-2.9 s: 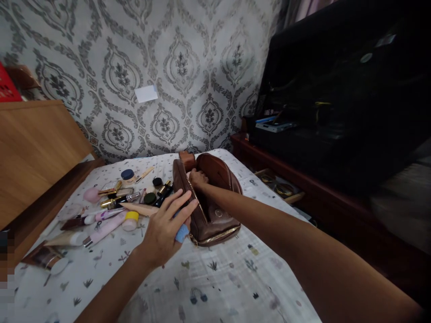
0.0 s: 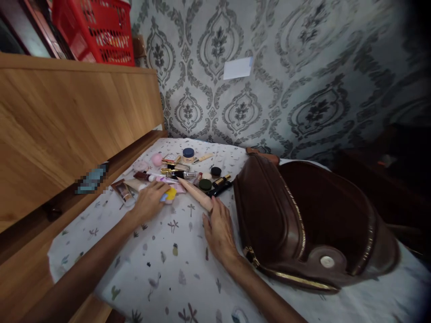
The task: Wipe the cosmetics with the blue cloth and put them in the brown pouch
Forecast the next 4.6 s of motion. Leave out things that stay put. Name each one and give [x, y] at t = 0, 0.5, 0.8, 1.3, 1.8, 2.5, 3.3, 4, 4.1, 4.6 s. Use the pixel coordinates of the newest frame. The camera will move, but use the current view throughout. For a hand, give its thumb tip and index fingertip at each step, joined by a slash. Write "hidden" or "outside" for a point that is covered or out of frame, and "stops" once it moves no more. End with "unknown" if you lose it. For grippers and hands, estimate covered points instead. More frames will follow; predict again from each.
blue cloth: [164, 196] [164, 200] [152, 164] [155, 159] [174, 216] [189, 227] [181, 210] [179, 210] [179, 211] [180, 216]
pink round container: [157, 159] [157, 159] [157, 159] [156, 159] [191, 212] [199, 225] [195, 220] [196, 220] [197, 221] [196, 224]
left hand: [161, 196]/[170, 191] [165, 197]/[170, 189] [157, 165]/[156, 159] [160, 162]/[157, 153] [186, 218]/[189, 198] [201, 224]/[206, 215] [191, 208]/[197, 204] [192, 215]/[194, 203] [193, 216]/[195, 204] [192, 217]/[197, 208]
right hand: [207, 214]/[209, 198] [206, 213]/[206, 203] [207, 214]/[207, 203] [207, 216]/[197, 207] [187, 225]/[195, 199] [192, 232]/[194, 221] [193, 231]/[199, 209] [200, 221]/[200, 213] [205, 218]/[202, 213] [192, 228]/[197, 221]

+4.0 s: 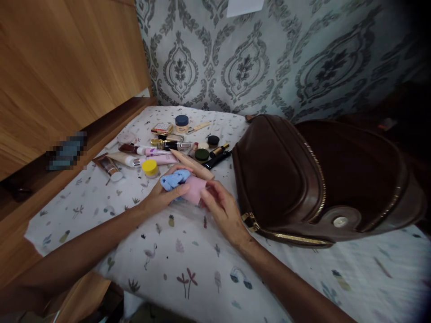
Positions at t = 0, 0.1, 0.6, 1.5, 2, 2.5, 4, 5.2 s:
blue cloth: [174, 180] [175, 181] [175, 186] [177, 184] [175, 185] [180, 196] [182, 197] [176, 209]
left hand: [190, 185]/[192, 172] [191, 185]/[193, 173] [191, 186]/[195, 177] [191, 180]/[197, 176] [191, 181]/[193, 184] [193, 221]/[203, 180] [187, 177]/[195, 176] [190, 181]/[196, 190]
right hand: [199, 190]/[198, 183] [205, 187]/[200, 182] [191, 198]/[195, 191] [188, 208]/[192, 183] [184, 208]/[193, 181] [189, 203]/[191, 183] [191, 199]/[203, 179] [195, 209]/[193, 189]

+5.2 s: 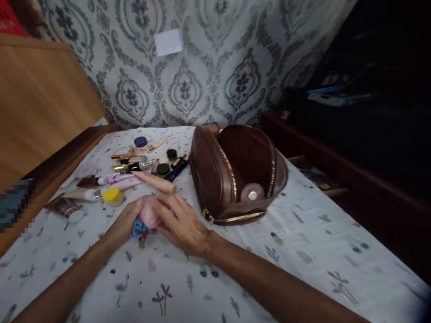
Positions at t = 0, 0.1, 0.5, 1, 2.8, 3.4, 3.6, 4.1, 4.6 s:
blue cloth: [139, 228] [138, 230] [145, 210] [216, 178] [204, 182] [202, 180] [203, 181] [149, 182] hidden
pink round container: [150, 212] [149, 212] [186, 205] [285, 145] [233, 176] stops
brown leather pouch: [237, 174] [237, 174] [237, 174] [239, 183] [235, 177] [238, 173] stops
left hand: [146, 198]/[159, 204] [144, 197]/[157, 205] [161, 178]/[163, 178] [224, 191]/[246, 184] [218, 196]/[237, 187] [215, 196]/[238, 187] [215, 197]/[241, 188] [162, 196]/[180, 182] [148, 182]/[157, 178]
right hand: [154, 222]/[148, 205] [152, 223]/[148, 204] [185, 219]/[176, 192] [264, 161]/[273, 129] unknown

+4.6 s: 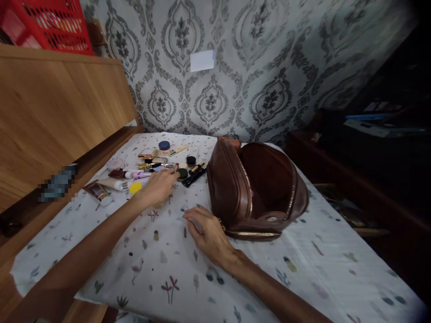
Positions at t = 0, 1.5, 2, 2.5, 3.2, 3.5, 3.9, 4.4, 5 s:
blue cloth: hidden [176, 207] [173, 214] [174, 212] [177, 212] [175, 216] [177, 205] [174, 204] [178, 205]
jar with dark green lid: [182, 174] [189, 205] [184, 215] [189, 209] [191, 214] [188, 211] [187, 202] stops
left hand: [169, 183]/[177, 181] [184, 214]/[188, 200] [177, 195]/[186, 198] [187, 214]/[189, 197] [190, 216]/[192, 207] [186, 216]/[189, 199] [187, 207]/[189, 191] [182, 203]/[182, 187] [183, 208]/[183, 188]
right hand: [191, 221]/[182, 222] [186, 207]/[187, 204] [179, 222]/[184, 207] [182, 219]/[191, 203] [188, 223]/[189, 207] [192, 226]/[189, 201] [192, 223]/[187, 199] [193, 219]/[189, 199] [187, 213]/[183, 189]

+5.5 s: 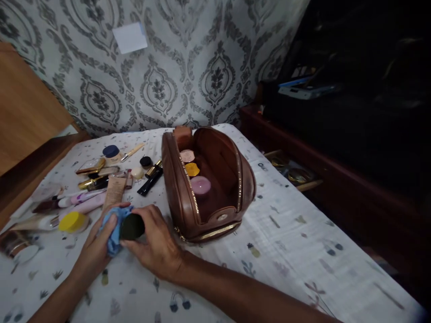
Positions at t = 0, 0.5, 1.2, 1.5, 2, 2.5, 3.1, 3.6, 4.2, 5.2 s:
blue cloth: [115, 228] [113, 237] [111, 251] [109, 256] [95, 244] [121, 240] [145, 235] [149, 234] [157, 234] [153, 235]
jar with dark green lid: [132, 227] [135, 226] [128, 234] [123, 238] [116, 240] [88, 231] [204, 200] [202, 202] [205, 206] [205, 206]
right hand: [122, 242]/[127, 215] [127, 235]/[127, 215] [128, 241]/[118, 222] [125, 241]/[110, 221] [116, 245]/[122, 217] [120, 228]/[130, 182] [208, 211]/[200, 196] [211, 217]/[198, 190] [210, 148]/[200, 155] [216, 184]/[219, 194]

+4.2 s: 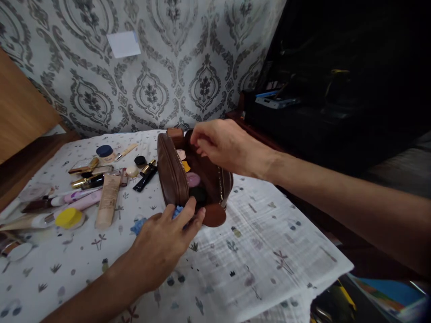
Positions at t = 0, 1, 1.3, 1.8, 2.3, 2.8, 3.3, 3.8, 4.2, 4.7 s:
blue cloth: [156, 220] [153, 220] [151, 220] [57, 201] [66, 236] [121, 222] [112, 233] [120, 229] [115, 235] [119, 237]
small jar with bright yellow lid: [70, 219] [70, 219] [70, 219] [79, 221] [91, 223] [137, 222] [134, 227] [138, 217] [136, 219] [140, 224]
left hand: [170, 235]/[202, 210] [168, 236]/[201, 209] [171, 235]/[201, 210] [75, 207]/[75, 197] [85, 227]/[88, 217] [128, 214]/[135, 208] [121, 208]/[129, 217] [139, 231]/[131, 208] [133, 231]/[130, 212] [137, 236]/[134, 220]
right hand: [200, 145]/[192, 151] [205, 175]/[207, 182] [206, 179]/[210, 190] [140, 242]/[122, 246] [103, 236]/[104, 228] [120, 237]/[131, 221] [121, 244]/[126, 219] [128, 220]/[134, 214] [131, 214]/[139, 220] [137, 213]/[143, 229]

